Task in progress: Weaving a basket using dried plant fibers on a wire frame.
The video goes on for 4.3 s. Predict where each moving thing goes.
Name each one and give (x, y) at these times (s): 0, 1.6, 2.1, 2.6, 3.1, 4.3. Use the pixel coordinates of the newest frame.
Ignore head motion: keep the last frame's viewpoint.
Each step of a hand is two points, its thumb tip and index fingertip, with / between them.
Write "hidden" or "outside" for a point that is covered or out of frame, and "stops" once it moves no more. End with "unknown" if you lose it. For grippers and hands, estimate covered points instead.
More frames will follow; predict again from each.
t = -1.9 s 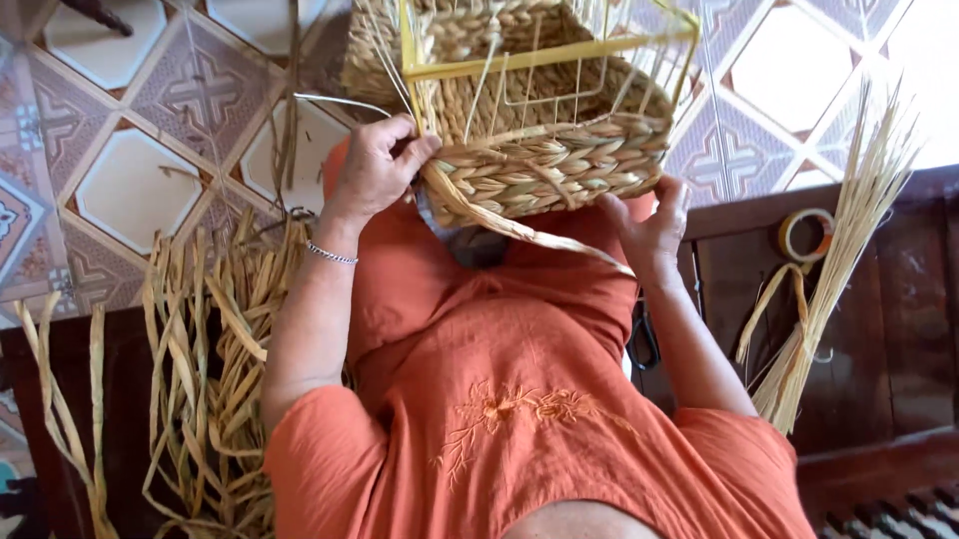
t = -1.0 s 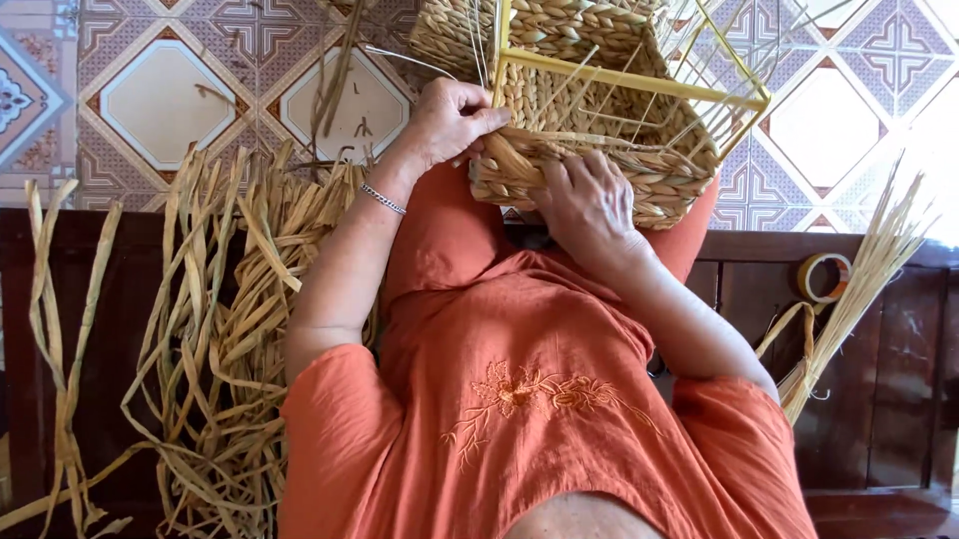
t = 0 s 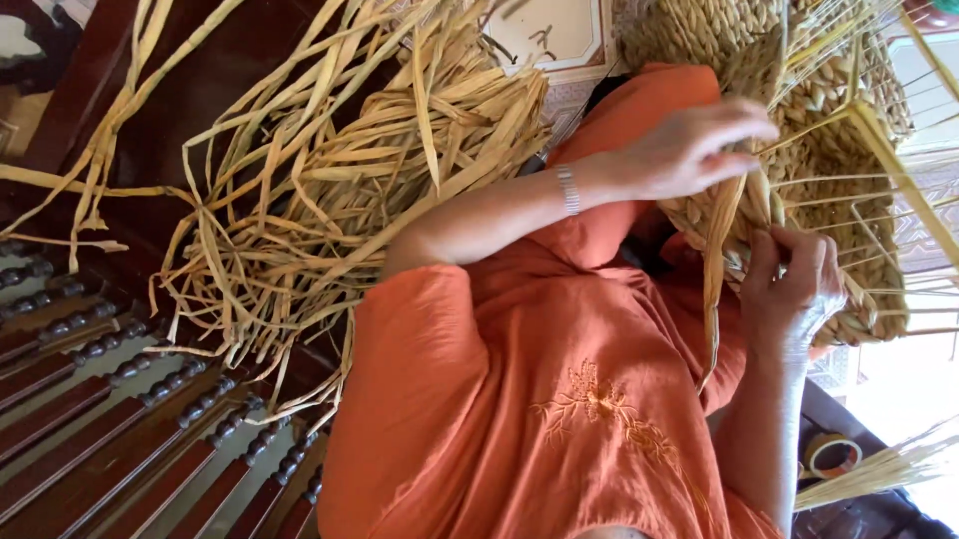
woven basket on yellow wire frame: (802, 202) (913, 228) (900, 218) (905, 228) (902, 235) (927, 242)
long dried fiber strand: (0, 0) hidden (883, 346) (908, 340) hidden (831, 322)
left hand: (754, 158)/(743, 147) (803, 148)/(822, 143) (779, 157)/(795, 155) (775, 153)/(780, 160) (759, 170)/(769, 179) (808, 222)/(830, 207)
right hand: (768, 245)/(774, 252) outside (833, 210)/(844, 207) (804, 193)/(815, 199) (846, 211)/(853, 232) (867, 231)/(881, 246)

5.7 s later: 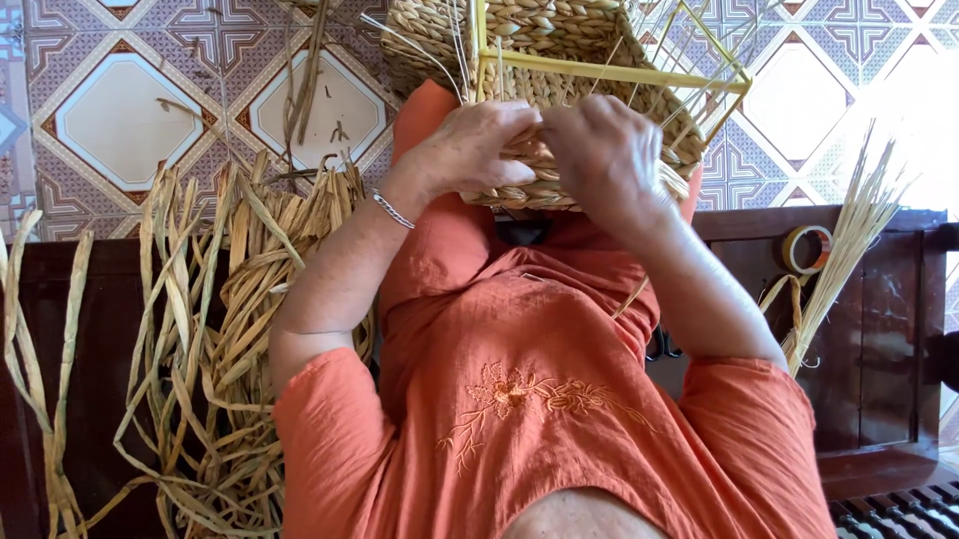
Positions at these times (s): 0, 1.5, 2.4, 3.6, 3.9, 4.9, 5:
woven basket on yellow wire frame: (587, 102) (586, 100) (589, 103) (582, 104) (583, 106) (572, 99) (565, 102)
long dried fiber strand: hidden (631, 185) (594, 138) (662, 176) (630, 156) (673, 193) (666, 193)
left hand: (532, 167)/(534, 140) (532, 114)/(536, 110) (566, 163)/(554, 144) (554, 135)/(559, 118) (540, 160)/(571, 143) (546, 150)/(562, 134) (549, 145)/(553, 131)
right hand: (543, 127)/(555, 125) (699, 154)/(738, 143) (624, 112)/(627, 125) (580, 187)/(590, 168) (596, 193)/(595, 171) (908, 149)/(812, 127) (904, 125)/(827, 108)

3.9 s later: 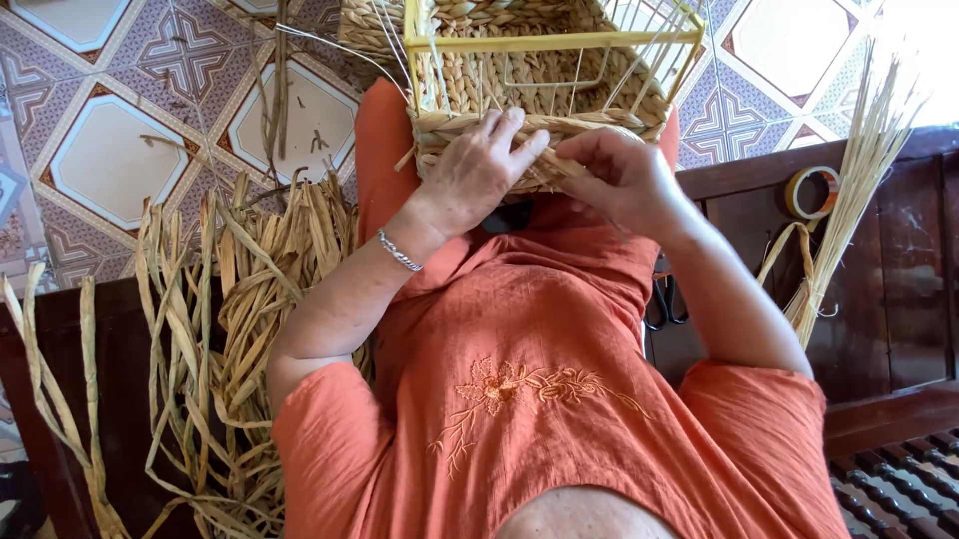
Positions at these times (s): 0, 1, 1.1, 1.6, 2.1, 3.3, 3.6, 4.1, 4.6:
woven basket on yellow wire frame: (542, 87) (531, 81) (524, 86) stops
long dried fiber strand: (599, 132) (650, 164) (642, 165) hidden hidden hidden hidden hidden hidden
left hand: (508, 149)/(536, 127) (514, 137)/(526, 119) (515, 133)/(515, 118) (512, 123)/(504, 118) (500, 157)/(506, 130) (499, 138)/(501, 112) (415, 108)/(399, 113) (411, 97)/(394, 115) (412, 100)/(399, 114)
right hand: (569, 175)/(566, 153) (880, 88)/(773, 78) (874, 62)/(790, 55) (538, 129)/(536, 119) (524, 122)/(532, 109) (573, 121)/(579, 124) (563, 134)/(577, 115) (615, 124)/(599, 136) (690, 143)/(663, 150)

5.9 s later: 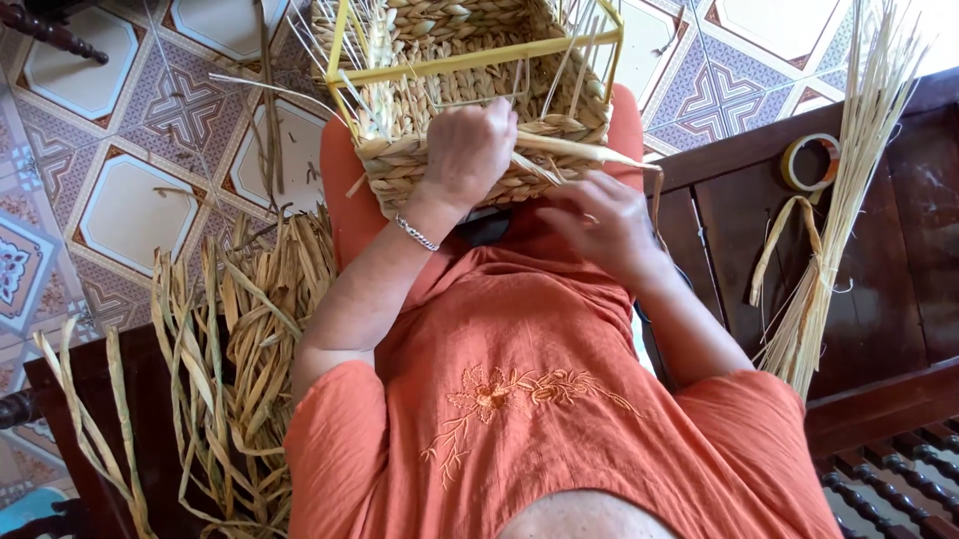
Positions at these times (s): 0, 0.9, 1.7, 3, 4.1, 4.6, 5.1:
left hand: (514, 114)/(503, 131) (521, 159)/(515, 136) (505, 145)/(496, 155) (545, 164)/(544, 130) (545, 117)/(540, 100) (553, 112)/(566, 91) (560, 167)/(586, 108)
right hand: (548, 208)/(560, 192) (555, 103)/(561, 108) (536, 111)/(573, 111) (560, 123)/(558, 125) (577, 143)/(594, 144) (600, 194)/(603, 195) (599, 138)/(617, 136)

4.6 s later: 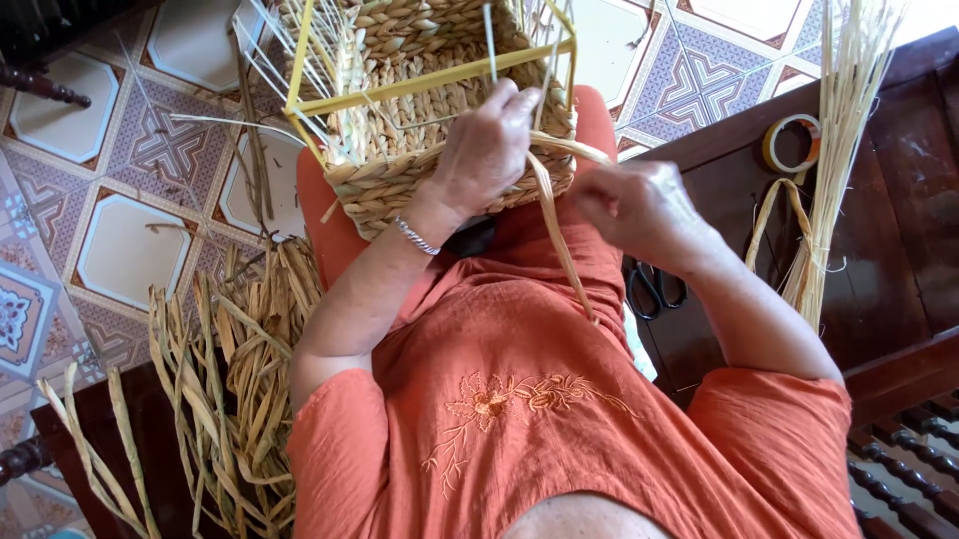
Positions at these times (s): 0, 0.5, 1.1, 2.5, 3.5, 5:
left hand: (524, 115)/(534, 92) (534, 169)/(552, 108) (529, 150)/(523, 147) (533, 124)/(532, 100) (538, 137)/(540, 121) (495, 164)/(501, 148)
right hand: (575, 192)/(579, 193) (565, 137)/(583, 133) (539, 132)/(588, 116) (562, 94)/(557, 84) (605, 83)/(592, 97) (555, 155)/(558, 157)

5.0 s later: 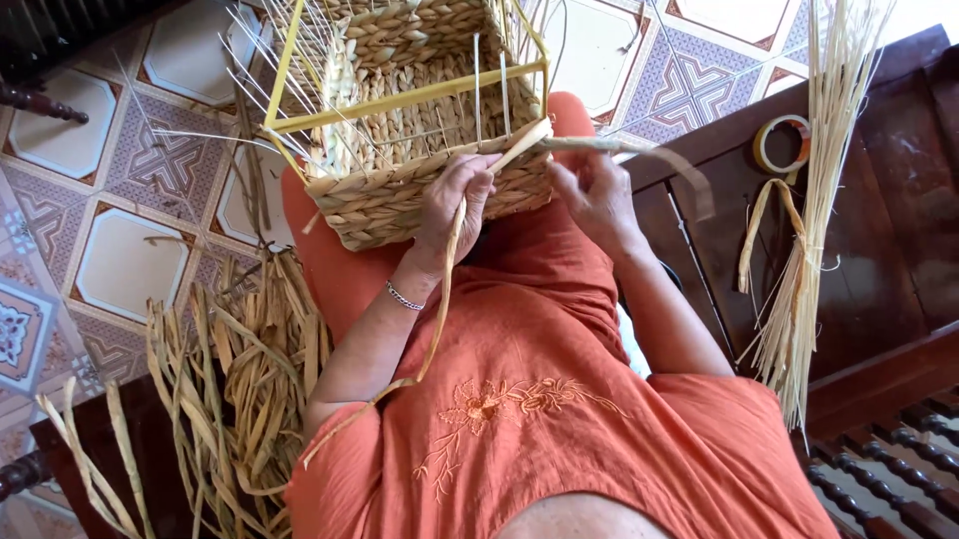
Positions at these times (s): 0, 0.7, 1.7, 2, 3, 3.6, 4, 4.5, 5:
woven basket on yellow wire frame: (423, 120) (424, 119) (409, 123) (445, 130) (485, 127) (423, 113) (425, 126) (429, 131) (425, 133)
pale dried fiber strand: hidden hidden hidden hidden (210, 289) (429, 192) (475, 162) (529, 144) (492, 172)
left hand: (490, 177)/(496, 161) (519, 213)/(524, 192) (521, 161)/(514, 113) (493, 153)/(497, 135) (227, 308)/(236, 307) (433, 205)/(421, 186) (475, 169)/(472, 168) (510, 171)/(506, 149) (552, 177)/(555, 155)
right hand: (551, 166)/(554, 168) (548, 107)/(559, 87) (543, 121)/(533, 117) (604, 100)/(624, 98) (626, 101)/(637, 99) (563, 103)/(553, 96) (560, 107)/(554, 105) (683, 106)/(681, 113) (585, 192)/(576, 191)

